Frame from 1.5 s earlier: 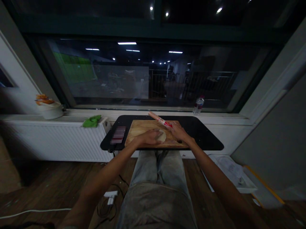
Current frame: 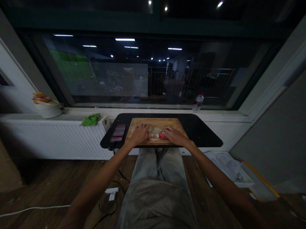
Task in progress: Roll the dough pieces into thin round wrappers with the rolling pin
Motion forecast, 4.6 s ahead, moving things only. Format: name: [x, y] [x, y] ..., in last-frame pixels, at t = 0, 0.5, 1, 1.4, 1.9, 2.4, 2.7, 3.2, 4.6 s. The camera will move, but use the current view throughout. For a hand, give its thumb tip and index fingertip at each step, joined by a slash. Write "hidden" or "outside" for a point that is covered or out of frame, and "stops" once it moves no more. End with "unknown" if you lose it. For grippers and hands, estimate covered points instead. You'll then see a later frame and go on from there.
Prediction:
left hand: [146, 131]/[150, 126] [145, 129]/[147, 122] [146, 122]/[147, 119] [147, 127]/[149, 125] [148, 131]/[149, 128] [147, 133]/[148, 129] [147, 129]/[148, 128] [147, 125]/[148, 125] [153, 134]/[152, 128]
right hand: [163, 134]/[160, 133] [161, 128]/[161, 124] [161, 122]/[160, 121] [161, 126]/[160, 123] [162, 132]/[164, 127] [161, 135]/[162, 129] [161, 131]/[162, 125] [158, 121]/[157, 118] [164, 127]/[162, 125]

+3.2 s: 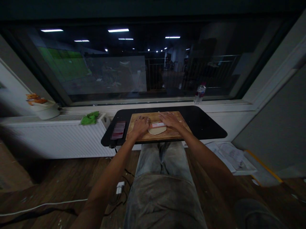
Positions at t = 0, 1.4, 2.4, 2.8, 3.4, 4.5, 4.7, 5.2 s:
wooden rolling pin with red label: [158, 125] [161, 130] [158, 127] [161, 127] [167, 121] [165, 119] stops
left hand: [148, 120]/[149, 120] [154, 129]/[153, 123] [149, 123]/[152, 121] [152, 128]/[154, 126] [158, 133]/[158, 130] [153, 128]/[155, 125] [154, 131]/[154, 125] [154, 131]/[155, 132]
right hand: [159, 116]/[158, 112] [165, 122]/[163, 119] [162, 121]/[161, 119] [163, 128]/[159, 124] [169, 121]/[166, 116] [157, 130]/[156, 130] [158, 131]/[154, 130] [159, 130]/[159, 131]

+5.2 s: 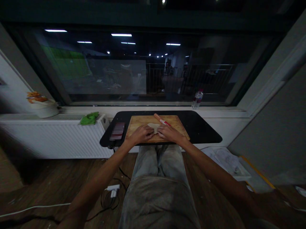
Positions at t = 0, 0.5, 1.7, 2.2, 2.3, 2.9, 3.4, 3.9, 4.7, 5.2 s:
wooden rolling pin with red label: [164, 122] [164, 122] [164, 122] [164, 122] [164, 122] [164, 122] [164, 122] [165, 123] [155, 127] [154, 131]
left hand: [153, 134]/[153, 134] [151, 125]/[153, 124] [151, 126]/[155, 126] [155, 128]/[156, 129] [155, 129]/[156, 129] [155, 137]/[153, 138] [151, 136]/[153, 136] [149, 129]/[150, 127] [148, 121]/[149, 118] [145, 128]/[146, 123]
right hand: [158, 132]/[157, 133] [158, 124]/[155, 124] [156, 124]/[153, 125] [155, 127]/[153, 128] [155, 128]/[153, 129] [156, 135]/[157, 136] [161, 135]/[158, 135] [165, 127]/[165, 123] [161, 122]/[158, 119] [161, 125]/[160, 119]

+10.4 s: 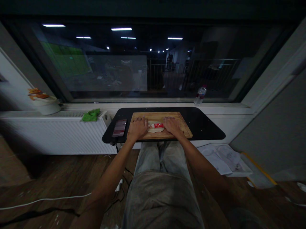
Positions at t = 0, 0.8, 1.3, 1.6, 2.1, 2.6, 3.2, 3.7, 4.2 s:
wooden rolling pin with red label: [156, 126] [156, 125] [157, 129] [158, 129] [155, 123] [154, 120] [155, 120] [154, 123] [155, 129]
left hand: [146, 120]/[144, 116] [146, 123]/[142, 119] [149, 131]/[146, 125] [148, 129]/[147, 124] [146, 118]/[145, 114] [145, 113]/[144, 111] [145, 114]/[145, 111] [144, 121]/[144, 120] [145, 126]/[145, 124]
right hand: [165, 120]/[164, 121] [165, 120]/[162, 117] [167, 121]/[166, 119] [167, 122]/[168, 121] [163, 115]/[164, 115] [163, 111]/[164, 114] [161, 114]/[163, 115] [162, 119]/[164, 122] [164, 127]/[165, 122]

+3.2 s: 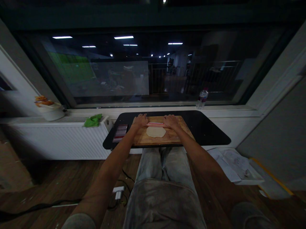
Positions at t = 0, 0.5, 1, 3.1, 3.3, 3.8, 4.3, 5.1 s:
wooden rolling pin with red label: [156, 125] [155, 128] [156, 134] [161, 132] [162, 132] [163, 133] [162, 133] [158, 128]
left hand: [146, 119]/[146, 116] [145, 126]/[145, 125] [146, 131]/[146, 129] [166, 146]/[159, 134] [167, 148]/[160, 135] [182, 156]/[177, 144] [182, 155]/[177, 140] [146, 124]/[142, 120]
right hand: [162, 119]/[164, 119] [163, 124]/[166, 127] [166, 132]/[167, 127] unknown

